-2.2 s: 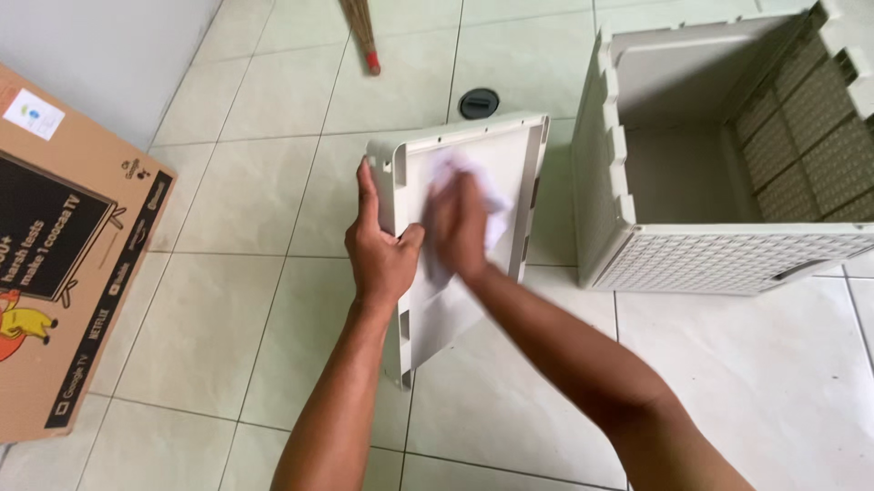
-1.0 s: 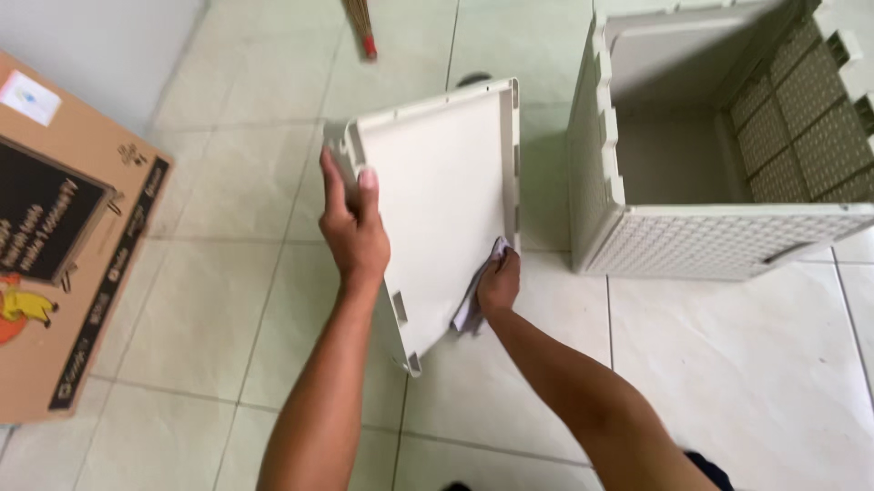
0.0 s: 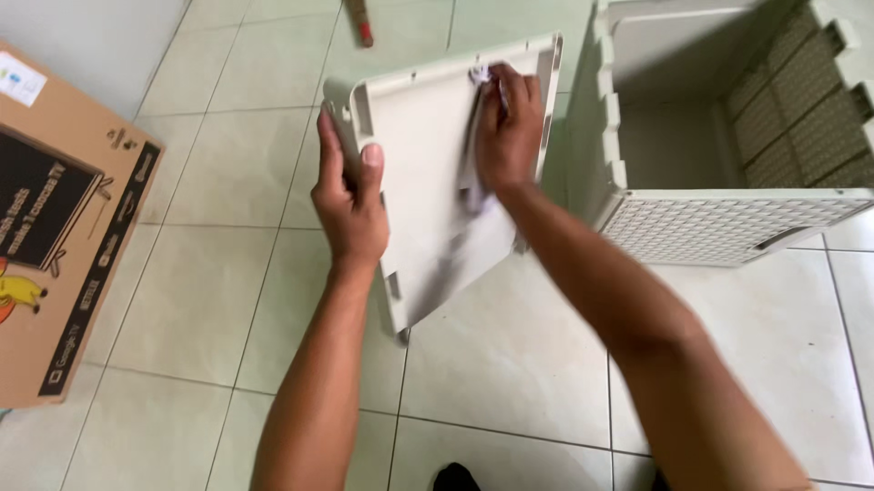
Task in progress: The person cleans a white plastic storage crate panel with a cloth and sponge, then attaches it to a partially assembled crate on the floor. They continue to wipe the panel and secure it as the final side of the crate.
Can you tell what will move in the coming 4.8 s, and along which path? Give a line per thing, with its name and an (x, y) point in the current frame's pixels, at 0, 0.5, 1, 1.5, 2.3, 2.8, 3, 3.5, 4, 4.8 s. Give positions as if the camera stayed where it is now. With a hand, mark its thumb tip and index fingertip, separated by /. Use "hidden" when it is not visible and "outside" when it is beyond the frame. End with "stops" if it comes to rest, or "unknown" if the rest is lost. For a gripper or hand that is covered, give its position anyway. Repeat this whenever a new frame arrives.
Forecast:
white plastic crate panel: (440, 177) (409, 133) (463, 131) (436, 161) (366, 152) (334, 183) (357, 227) (410, 233) (414, 279) (413, 219)
pale lavender cloth: (475, 150) (492, 283) (558, 151) (468, 198) (514, 210) (477, 256) (439, 261) (402, 240) (464, 236) (492, 221)
left hand: (364, 152)/(319, 118) (334, 168)/(282, 137) (414, 233)/(368, 208) (389, 225)/(353, 211) (252, 218)/(202, 189) (270, 181)/(239, 193) (320, 175)/(281, 184) (346, 163)/(340, 176) (353, 241)/(323, 205) (397, 249)/(339, 234)
right hand: (505, 94)/(492, 96) (509, 224)/(508, 212) (570, 41)/(570, 19) (464, 147)/(460, 128) (519, 150)/(510, 159) (494, 196)/(483, 193) (427, 210)/(419, 189) (420, 297)/(394, 225) (487, 265)/(466, 207) (489, 186)/(490, 181)

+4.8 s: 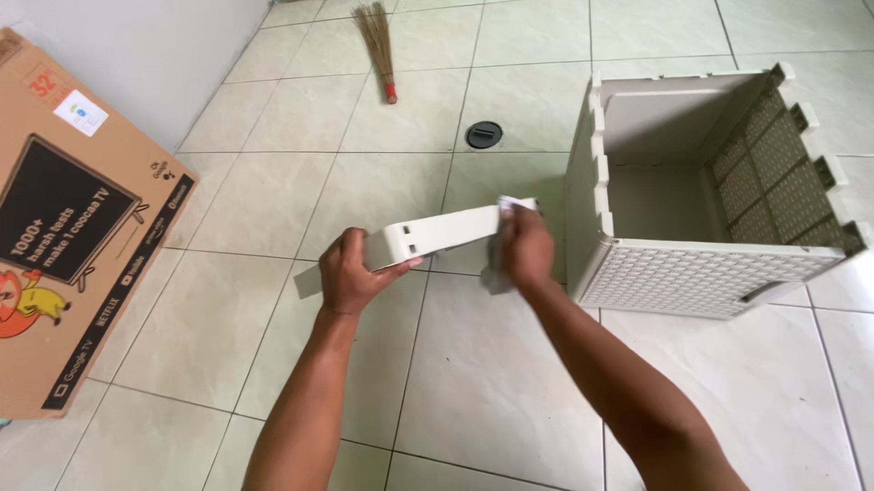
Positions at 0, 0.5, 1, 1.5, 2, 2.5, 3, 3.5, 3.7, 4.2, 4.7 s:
white plastic crate panel: (430, 237) (433, 240) (429, 240) (420, 252) (416, 253) (402, 241) (450, 230) (442, 227) (429, 227) (423, 210) (425, 218)
pale lavender cloth: (500, 245) (494, 233) (448, 239) (428, 257) (516, 254) (437, 282) (389, 225) (351, 232) (412, 223) (456, 278) (437, 281)
left hand: (414, 263)/(364, 245) (410, 265)/(365, 248) (411, 266)/(367, 251) (402, 272)/(359, 256) (372, 274)/(326, 262) (312, 204)/(323, 225) (331, 196)/(359, 191) (310, 192)/(341, 189) (311, 194)/(332, 188) (283, 188)/(301, 183) (306, 191)/(316, 187)
right hand: (498, 213)/(500, 210) (483, 215)/(482, 206) (446, 243)/(443, 219) (436, 257)/(429, 230) (527, 211)/(529, 204) (448, 215)/(446, 196) (376, 223)/(379, 198) (371, 261)/(356, 228) (410, 245)/(404, 212) (459, 241)/(454, 238) (435, 228)/(431, 217)

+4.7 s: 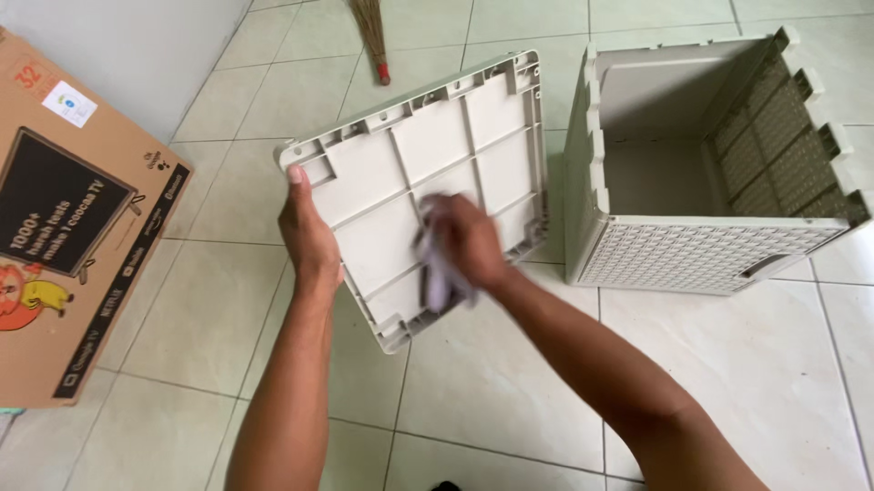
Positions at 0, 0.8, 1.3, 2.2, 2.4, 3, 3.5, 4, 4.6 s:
white plastic crate panel: (423, 194) (411, 181) (421, 186) (422, 175) (421, 162) (399, 151) (415, 192) (425, 225) (405, 162)
pale lavender cloth: (437, 259) (467, 280) (453, 262) (471, 281) (408, 291) (439, 270) (492, 228) (496, 228) (560, 335)
left hand: (297, 167)/(310, 164) (268, 177)/(286, 172) (269, 171)/(296, 166) (280, 169)/(305, 166) (266, 166)/(288, 165) (243, 160)/(259, 162) (277, 166)/(299, 157) (339, 183)/(334, 198) (417, 257)/(358, 226)
right hand: (434, 205)/(430, 193) (437, 241)/(432, 238) (459, 210)/(443, 202) (410, 290)/(400, 266) (412, 288)/(403, 275) (453, 253)/(450, 247) (523, 185)/(525, 182) (530, 183)/(540, 176) (619, 102)/(559, 125)

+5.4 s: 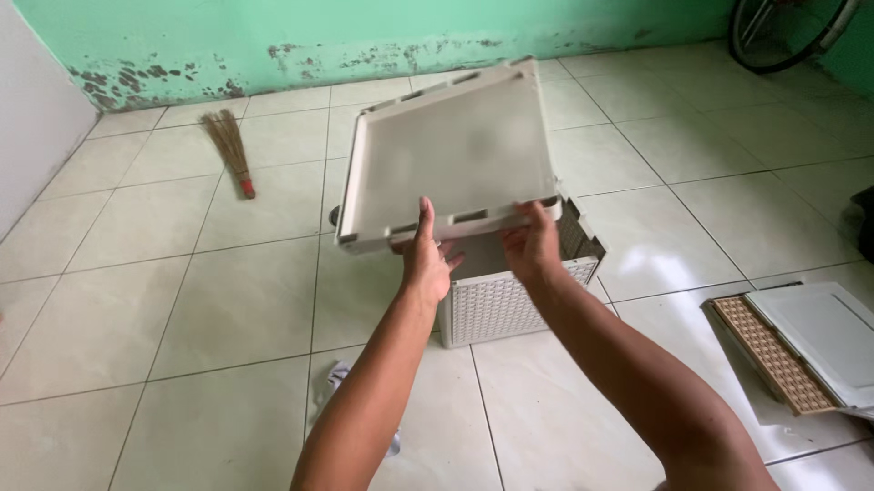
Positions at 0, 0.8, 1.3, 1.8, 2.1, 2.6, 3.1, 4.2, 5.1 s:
white plastic crate panel: (451, 157) (483, 213) (503, 190) (499, 201) (498, 202) (498, 203) (498, 201) (499, 203) (493, 195)
white woven-pattern plastic crate: (516, 280) (516, 280) (516, 280) (516, 280) (516, 280) (516, 280) (516, 280) (516, 280) (495, 282)
left hand: (423, 215)/(407, 237) (405, 224)/(379, 207) (435, 239)/(430, 220) (436, 239)/(428, 216) (437, 240)/(430, 218) (436, 243)/(431, 223) (448, 236)/(418, 204) (454, 293)/(448, 269) (419, 279)/(407, 237)
right hand: (520, 208)/(519, 207) (586, 219)/(592, 204) (592, 206)/(595, 198) (585, 212)/(584, 212) (584, 215)/(585, 212) (584, 221)/(589, 209) (586, 216)/(595, 203) (587, 222)/(588, 200) (580, 226)/(571, 225)

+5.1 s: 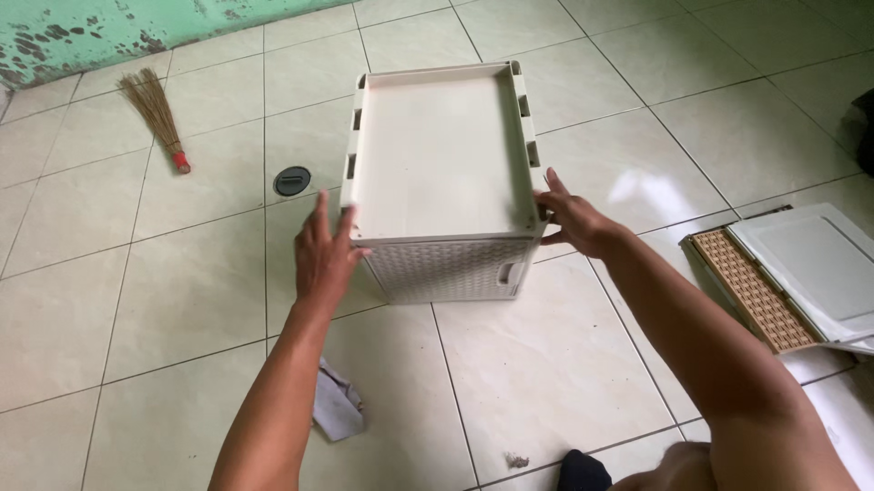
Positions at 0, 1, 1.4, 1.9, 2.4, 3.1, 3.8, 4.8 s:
white plastic crate panel: (442, 153) (430, 152) (417, 153) (394, 153) (422, 147) (419, 140) (417, 155) (429, 160)
white woven-pattern plastic crate: (444, 256) (427, 261) (425, 254) (422, 235) (451, 235) (452, 230) (439, 245) (406, 255)
left hand: (370, 253)/(349, 210) (461, 245)/(477, 219) (409, 261)/(404, 225) (396, 235)/(347, 238) (356, 231)/(335, 205) (358, 228)/(334, 205) (322, 159)/(286, 158) (321, 176)/(309, 177)
right hand: (539, 181)/(534, 178) (498, 223)/(547, 169) (443, 235)/(482, 196) (529, 99)/(536, 110) (543, 147)/(537, 157) (542, 149)/(531, 161) (455, 198)/(517, 213) (520, 173)/(522, 180)

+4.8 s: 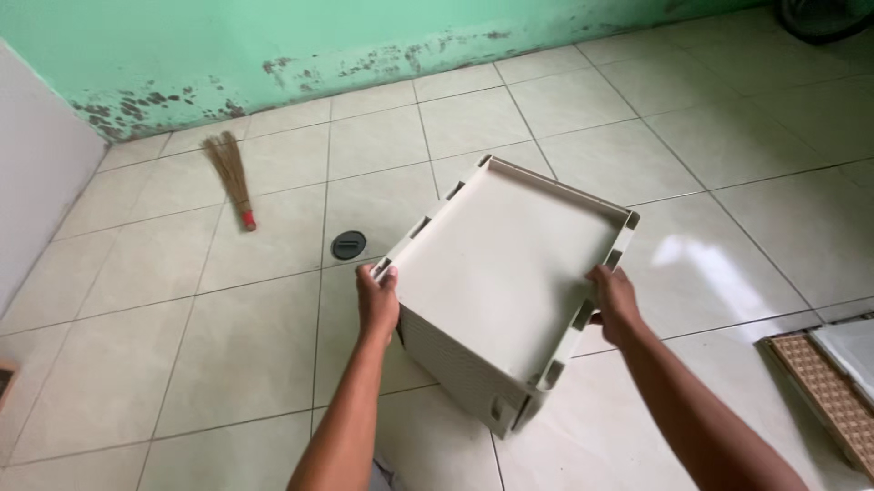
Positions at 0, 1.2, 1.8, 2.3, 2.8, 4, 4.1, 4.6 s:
white woven-pattern plastic crate: (478, 357) (522, 360) (507, 366) (517, 358) (512, 362) (512, 361) (514, 367) (512, 370)
left hand: (390, 266)/(376, 265) (461, 346)/(441, 330) (441, 344)/(419, 332) (401, 330)/(393, 320) (448, 328)/(401, 301) (434, 325)/(407, 304) (435, 323)/(411, 305) (424, 316)/(410, 316)
right hand: (591, 268)/(591, 273) (587, 388)/(597, 386) (570, 399)/(577, 389) (580, 401)/(584, 392) (580, 407)/(581, 394) (581, 395)/(586, 385) (581, 395)/(584, 385) (583, 413)/(588, 399)

